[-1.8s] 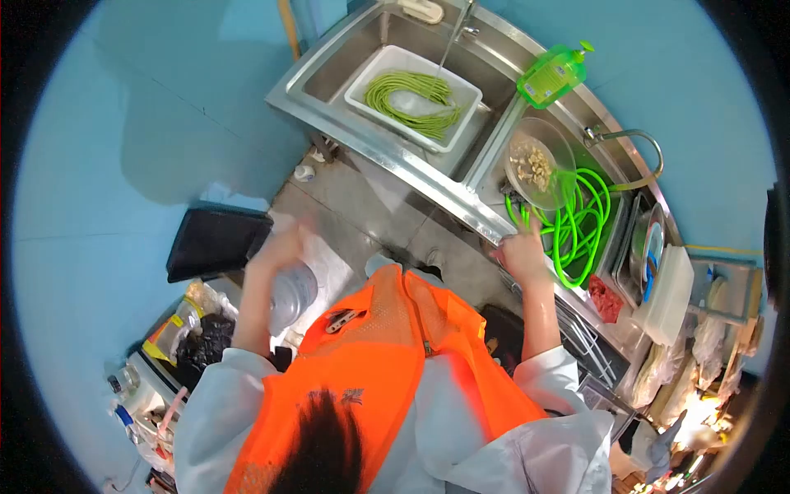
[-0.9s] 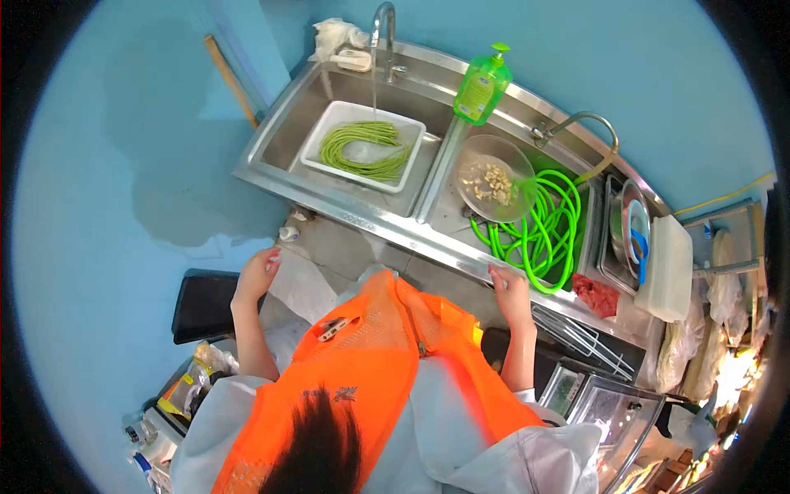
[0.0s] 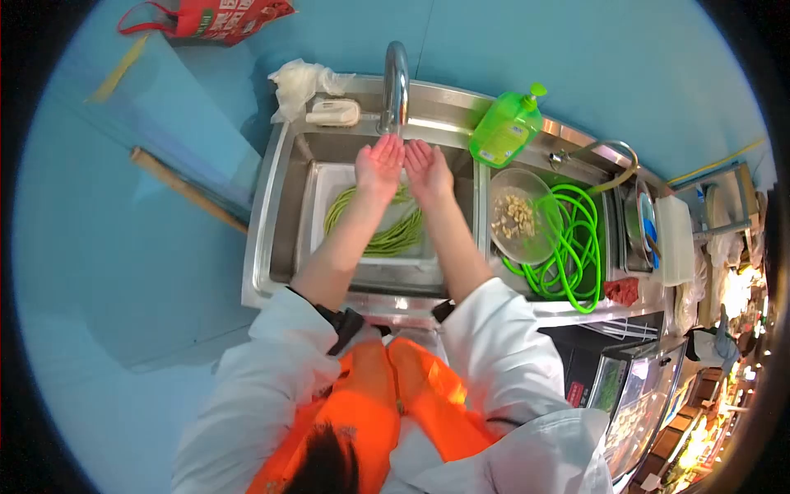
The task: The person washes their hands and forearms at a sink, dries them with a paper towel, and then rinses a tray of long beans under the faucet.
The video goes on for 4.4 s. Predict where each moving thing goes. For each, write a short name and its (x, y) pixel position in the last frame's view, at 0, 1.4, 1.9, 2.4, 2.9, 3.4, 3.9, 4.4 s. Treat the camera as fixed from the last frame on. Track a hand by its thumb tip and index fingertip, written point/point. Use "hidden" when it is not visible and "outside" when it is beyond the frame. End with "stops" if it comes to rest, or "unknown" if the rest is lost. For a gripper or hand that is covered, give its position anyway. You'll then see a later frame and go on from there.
left hand: (364, 144)/(385, 135) (371, 145)/(383, 141) (369, 146)/(380, 142) (381, 112)/(405, 110) (364, 148)/(372, 149) (387, 119)/(399, 112) (355, 161)/(377, 163) (342, 200)/(361, 197)
right hand: (439, 147)/(417, 142) (427, 143)/(408, 137) (419, 143)/(399, 142) (425, 121)/(406, 116) (419, 139)/(398, 139) (429, 124)/(407, 116) (417, 130)/(414, 118) (410, 144)/(411, 141)

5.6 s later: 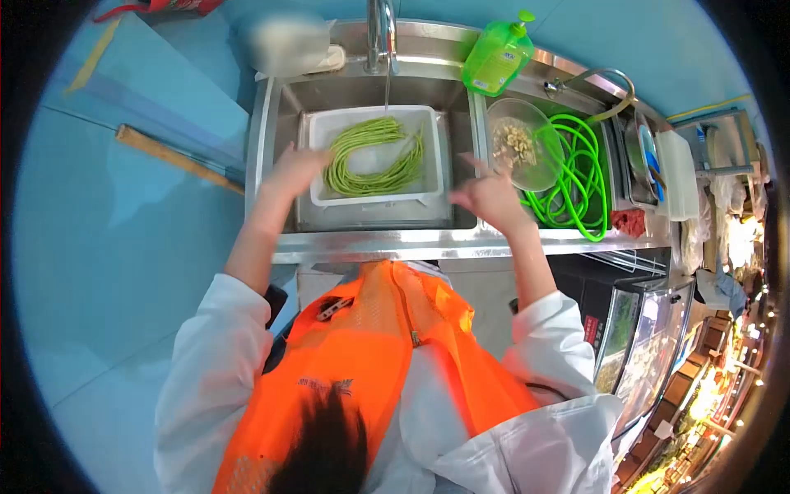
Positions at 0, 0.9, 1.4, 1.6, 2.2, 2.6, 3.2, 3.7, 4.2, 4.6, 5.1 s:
left hand: (268, 144)/(300, 115) (302, 232)/(302, 201) (298, 234)/(299, 205) (299, 234)/(299, 206) (297, 238)/(296, 213) (297, 242)/(298, 223) (298, 242)/(299, 225) stops
right hand: (468, 189)/(486, 172) (470, 222)/(470, 229) (465, 230)/(468, 234) (467, 231)/(469, 234) stops

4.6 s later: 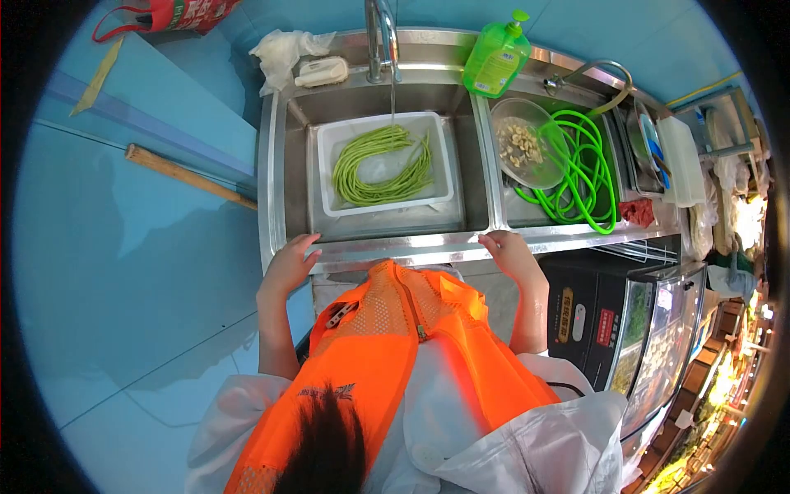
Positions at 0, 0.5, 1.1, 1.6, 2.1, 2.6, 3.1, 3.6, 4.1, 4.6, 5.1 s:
blue and white pocket tissue pack: hidden hidden hidden hidden hidden hidden hidden (443, 390) (534, 313) (539, 292) (535, 321)
left hand: (317, 254)/(317, 237) (317, 255)/(318, 238) (234, 200)/(228, 175) (321, 311)/(321, 292) (361, 320)/(345, 285) (416, 347)/(402, 318) (436, 367)/(416, 347) (429, 402)/(425, 385) (509, 322)/(508, 299) (508, 304)/(505, 281) (509, 306)/(506, 285)
right hand: (482, 238)/(486, 243) (481, 237)/(484, 239) (564, 200)/(552, 189) (558, 216)/(528, 215) (494, 258)/(483, 261) (561, 285)/(546, 287) (574, 290)/(561, 291) (565, 307)/(552, 302) (554, 302)/(564, 282) (561, 316)/(567, 298) (561, 331)/(567, 323)

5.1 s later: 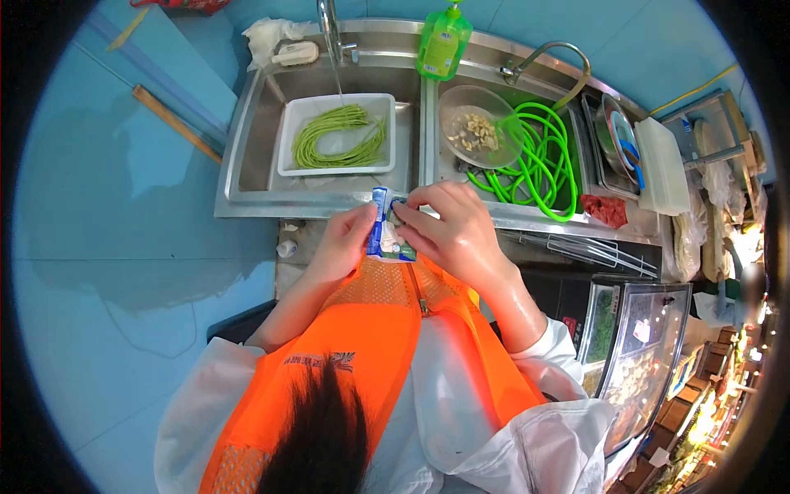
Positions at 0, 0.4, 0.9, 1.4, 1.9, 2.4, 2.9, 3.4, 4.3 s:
blue and white pocket tissue pack: (391, 226) (401, 220) (410, 226) (399, 232) (393, 244) (381, 234) (366, 223) (311, 292) (318, 280)
white paper towel: hidden hidden hidden hidden (447, 212) (401, 275) (385, 286) (433, 255) (402, 244)
left hand: (373, 215)/(377, 199) (381, 221)/(384, 205) (377, 224)/(380, 208) (374, 223)/(378, 208) (373, 221)/(377, 206) (361, 221)/(367, 208) (350, 216)/(356, 203) (313, 300)/(306, 285) (320, 284)/(313, 276)
right hand: (410, 230)/(406, 209) (423, 228)/(428, 214) (451, 204)/(456, 194) (431, 225)/(429, 208) (479, 212)/(491, 206) (435, 266)/(438, 257) (410, 273)/(409, 264) (459, 241)/(456, 230) (431, 231)/(427, 220)

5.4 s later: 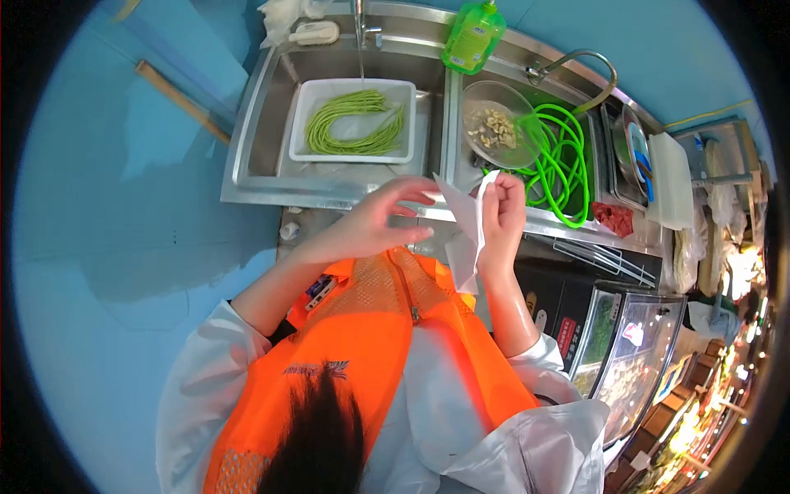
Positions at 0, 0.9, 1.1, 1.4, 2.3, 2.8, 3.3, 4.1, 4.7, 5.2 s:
white paper towel: (468, 228) (292, 170) (263, 138) (300, 147) (337, 184) (251, 147) (255, 164) (427, 129) (304, 190) (379, 137)
left hand: (424, 222)/(427, 190) (260, 137)/(270, 130) (247, 118)/(262, 110) (284, 121)/(304, 115) (319, 197)/(336, 189) (360, 162)/(365, 160) (399, 147)/(402, 147) (363, 15)/(373, 11) (464, 54)/(513, 33) (387, 215)/(443, 161)
right hand: (486, 186)/(486, 181) (350, 150)/(359, 134) (361, 123)/(370, 111) (309, 135)/(304, 131) (321, 161)/(296, 154) (236, 160)/(246, 133) (233, 162)/(239, 156) (420, 126)/(423, 115) (275, 157)/(290, 133) (360, 140)/(368, 107)

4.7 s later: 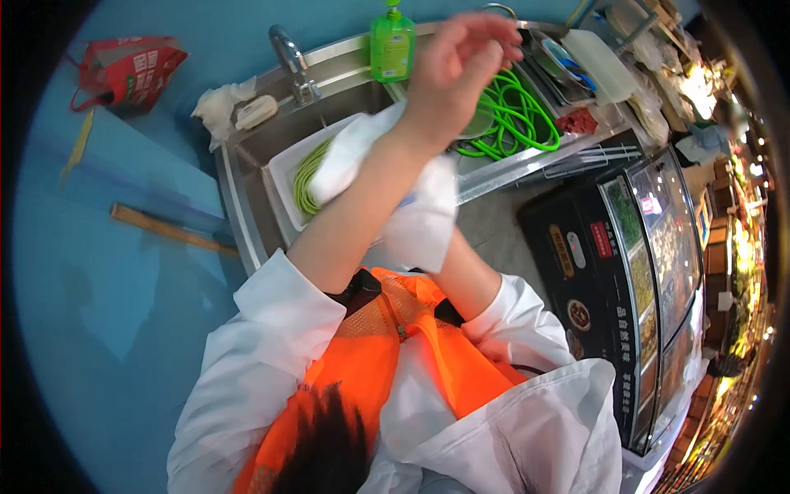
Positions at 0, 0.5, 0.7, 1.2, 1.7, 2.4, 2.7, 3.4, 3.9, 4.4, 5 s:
white paper towel: (407, 198) (435, 135) (507, 137) (454, 146) (350, 161) (435, 148) (512, 179) (525, 162) (405, 159) (456, 237) (428, 222)
left hand: (496, 51)/(506, 28) (480, 181)/(491, 127) (420, 167)/(423, 117) (385, 168)/(386, 138) (399, 159)/(402, 135) (466, 185)/(464, 165) (504, 256)/(515, 213) (477, 127)/(504, 133) (349, 133)/(393, 126) (447, 257)/(447, 222) (423, 248)/(418, 210)
right hand: (371, 182)/(365, 163) (428, 141)/(407, 120) (482, 157)/(450, 119) (444, 150)/(439, 132) (421, 115)/(411, 92) (361, 108)/(368, 113) (421, 24)/(392, 21) outside unknown

